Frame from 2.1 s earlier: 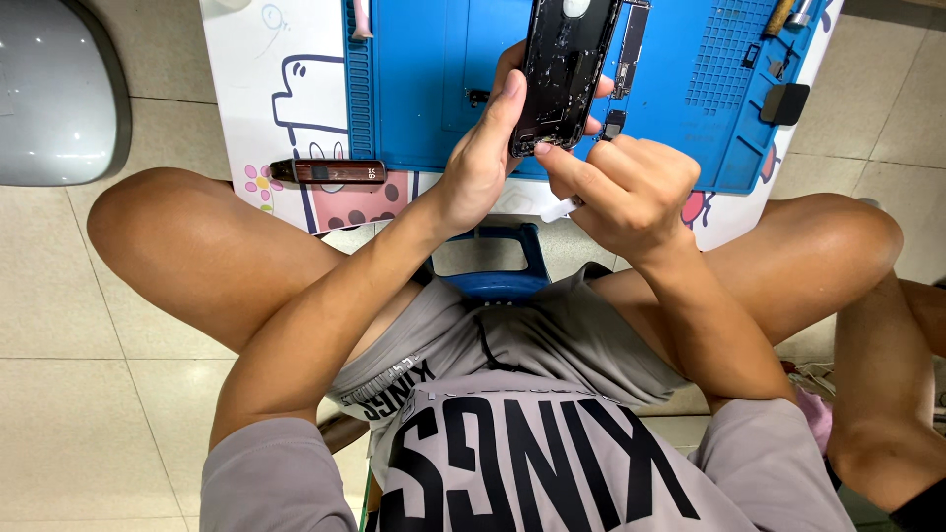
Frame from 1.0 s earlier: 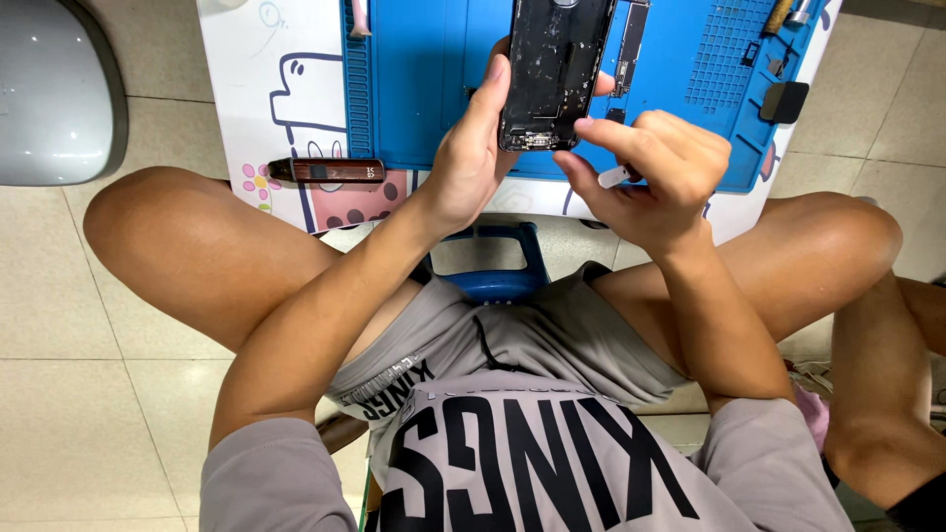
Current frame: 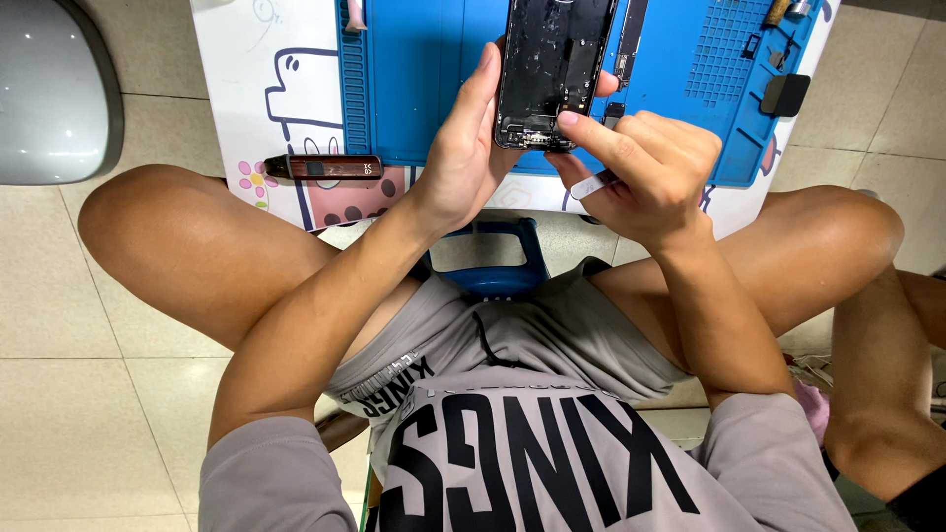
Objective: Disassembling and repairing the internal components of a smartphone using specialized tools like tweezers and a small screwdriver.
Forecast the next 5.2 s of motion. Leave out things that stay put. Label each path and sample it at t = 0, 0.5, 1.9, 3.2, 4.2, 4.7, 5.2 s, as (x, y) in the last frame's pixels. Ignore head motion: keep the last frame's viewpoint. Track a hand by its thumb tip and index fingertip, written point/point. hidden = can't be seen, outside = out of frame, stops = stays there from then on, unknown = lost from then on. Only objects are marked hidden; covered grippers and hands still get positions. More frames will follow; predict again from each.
curved metal tweezers: (596, 183) (586, 183) (651, 157) (644, 158) (635, 161) (644, 157) (710, 144)
left hand: (490, 49)/(593, 56) (493, 51)/(596, 63) (522, 90)/(591, 57) (492, 93)/(535, 89) (561, 118)/(583, 66) (550, 107)/(586, 65) (561, 121)/(585, 63)
right hand: (555, 143)/(565, 123) (560, 143)/(555, 131) (604, 124)/(611, 119) (598, 123)/(607, 121) (596, 129)/(598, 126) (603, 125)/(605, 123) (737, 137)/(657, 102)

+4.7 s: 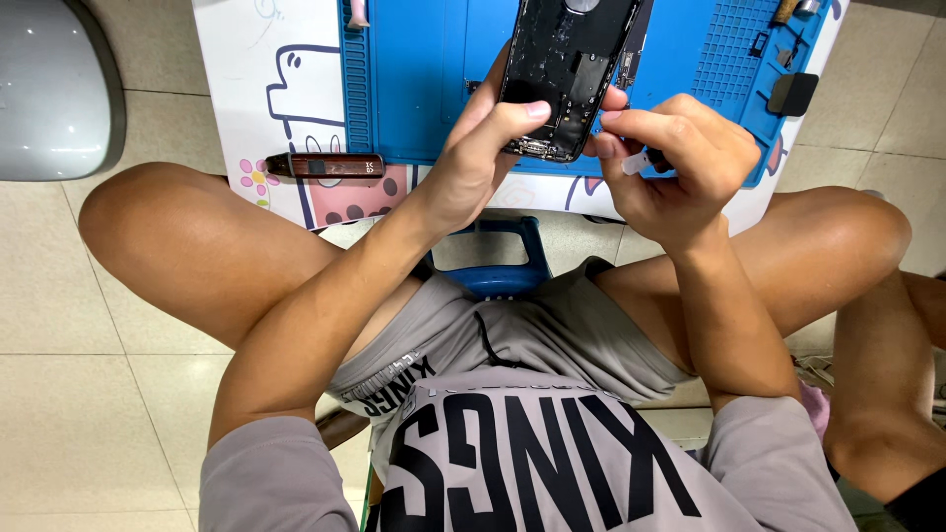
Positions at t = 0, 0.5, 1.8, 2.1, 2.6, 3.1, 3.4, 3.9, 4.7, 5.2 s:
black opened smartphone housing: (566, 56) (564, 57) (562, 55) (561, 54) (561, 56) (563, 57) (575, 60) (619, 117) (575, 80) (541, 155)
curved metal tweezers: (647, 158) (715, 146) (700, 124) (700, 124) (697, 126) (709, 123) (735, 128) (818, 80) (676, 133) (762, 138)
left hand: (553, 107)/(589, 65) (563, 122)/(588, 63) (562, 118)/(585, 64) (563, 116)/(588, 67) (564, 112)/(585, 65) (563, 104)/(588, 64) (519, 81)/(602, 70) (536, 111)/(598, 130) (539, 63)/outside (540, 96)/(553, 38)
right hand: (606, 126)/(608, 123) (742, 139)/(661, 103) (718, 119)/(657, 95) (716, 119)/(656, 97) (710, 118)/(651, 100) (718, 111)/(670, 95) (736, 111)/(714, 99) (800, 70)/(760, 57) (592, 131)/(606, 103) (755, 93)/(678, 109)

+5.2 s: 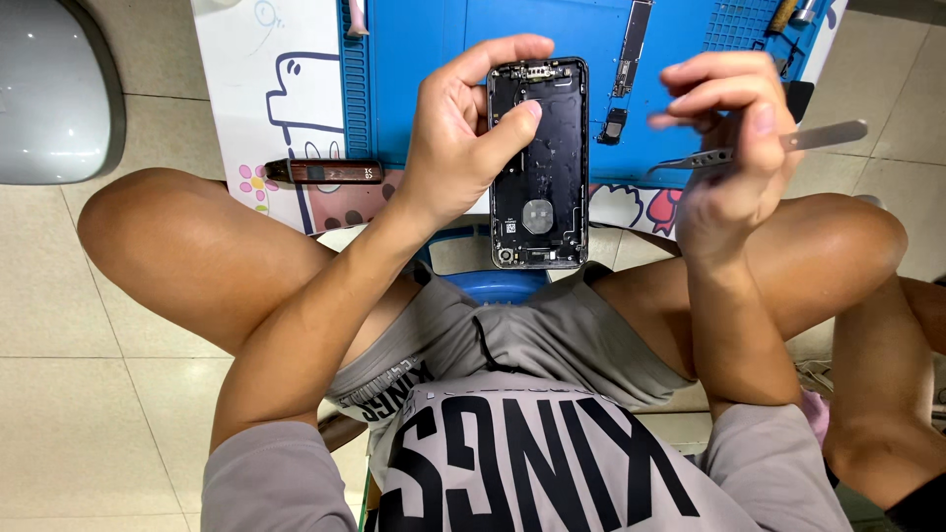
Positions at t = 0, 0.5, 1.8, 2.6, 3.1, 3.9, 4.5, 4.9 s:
black opened smartphone housing: (538, 163) (535, 180) (540, 186) (544, 188) (538, 189) (538, 201) stops
curved metal tweezers: (757, 148) (686, 122) (652, 125) (666, 122) (684, 131) (663, 163) (656, 156) (651, 159)
left hand: (537, 105)/(551, 48) (515, 110)/(555, 86) (523, 112)/(557, 92) (539, 113)/(564, 89) (555, 120)/(570, 107) (556, 127)/(571, 114) stops
right hand: (749, 103)/(675, 118) (686, 99)/(647, 107) (611, 117)/(622, 110) (631, 112)/(635, 105) (647, 122)/(663, 106) (625, 139)/(645, 132) (615, 135)/(627, 130) (613, 135)/(627, 134)

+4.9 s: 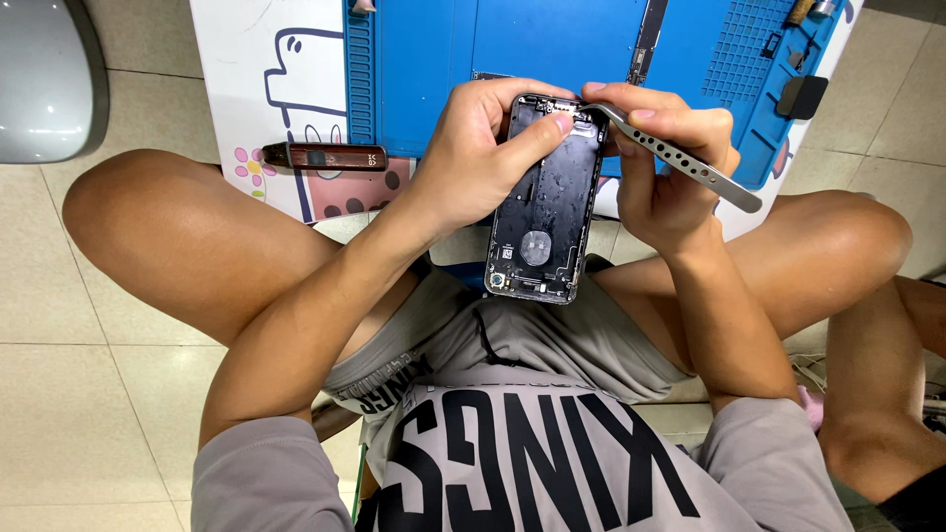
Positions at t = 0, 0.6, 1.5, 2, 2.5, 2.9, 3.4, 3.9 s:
black opened smartphone housing: (547, 198) (541, 198) (533, 203) stops
curved metal tweezers: (673, 154) (650, 166) (679, 132) (677, 120) (650, 161) (660, 148) (670, 132) (683, 142)
left hand: (568, 114)/(581, 105) (561, 118)/(575, 114) (558, 125)/(572, 127) (558, 129)/(571, 128) (554, 122)/(570, 119) (553, 126)/(567, 126) (555, 133)/(567, 131) (562, 130)/(574, 129)
right hand: (634, 127)/(649, 126) (617, 135)/(624, 137) (627, 127)/(635, 111) (624, 125)/(633, 110) (606, 128)/(614, 127) (610, 128)/(615, 119) (615, 129)/(615, 117) (637, 127)/(630, 109)

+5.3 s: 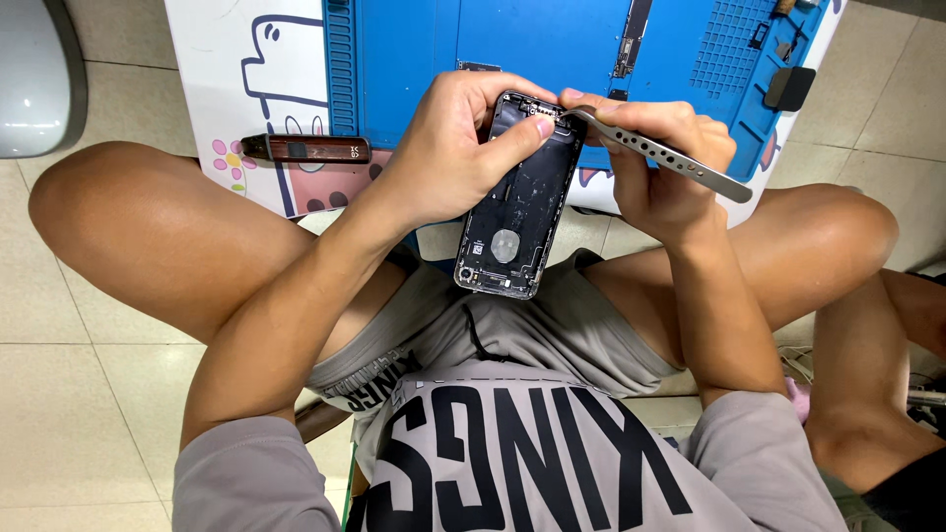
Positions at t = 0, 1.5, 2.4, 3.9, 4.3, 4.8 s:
black opened smartphone housing: (520, 195) (520, 193) (519, 195) (522, 176) stops
curved metal tweezers: (659, 152) (651, 162) (649, 162) (654, 128) (634, 144) (631, 168)
left hand: (551, 119)/(565, 118) (550, 117)/(565, 117) (547, 121)/(561, 118) (539, 100)/(549, 89) stops
right hand: (608, 118)/(599, 116) (606, 119)/(599, 124) (607, 121)/(595, 131) (611, 115)/(601, 96) (591, 121)/(586, 103) (588, 129)/(583, 118)

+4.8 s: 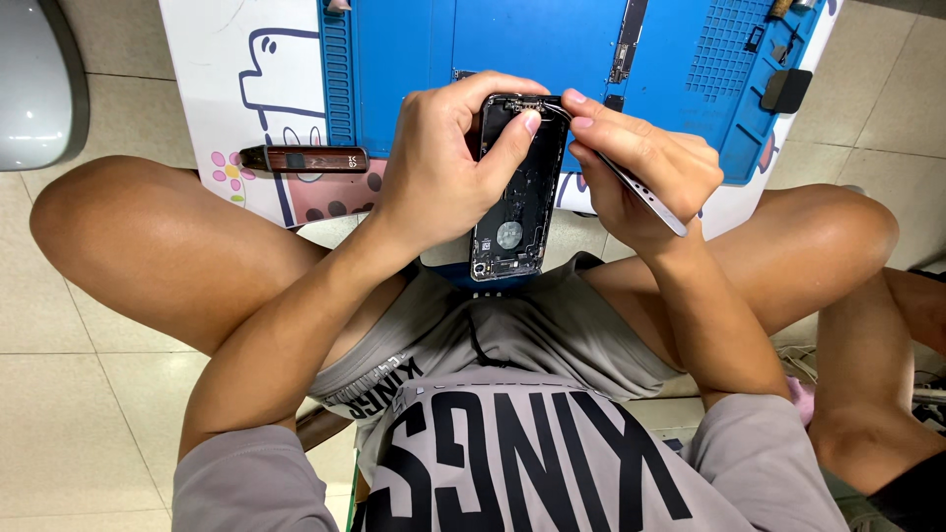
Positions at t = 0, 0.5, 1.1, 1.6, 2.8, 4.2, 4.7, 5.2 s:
black opened smartphone housing: (520, 186) (520, 188) (520, 195) (518, 197) (513, 209) (518, 208) (557, 203) (561, 219)
curved metal tweezers: (624, 174) (644, 166) (604, 176) (596, 178) (606, 183) (609, 183) (664, 176) (646, 207)
left hand: (535, 114)/(547, 99) (538, 115)/(549, 103) (537, 129)/(552, 115) (535, 131)/(546, 114) (532, 144)/(549, 129) (533, 143)/(552, 132) (550, 144)/(588, 128) (556, 175)/(591, 159)
right hand: (581, 137)/(576, 125) (597, 142)/(595, 123) (565, 141)/(558, 133) (559, 145)/(555, 134) (558, 151)/(548, 153) (561, 158)/(550, 157) (620, 133)/(615, 121) (606, 170)/(608, 150)

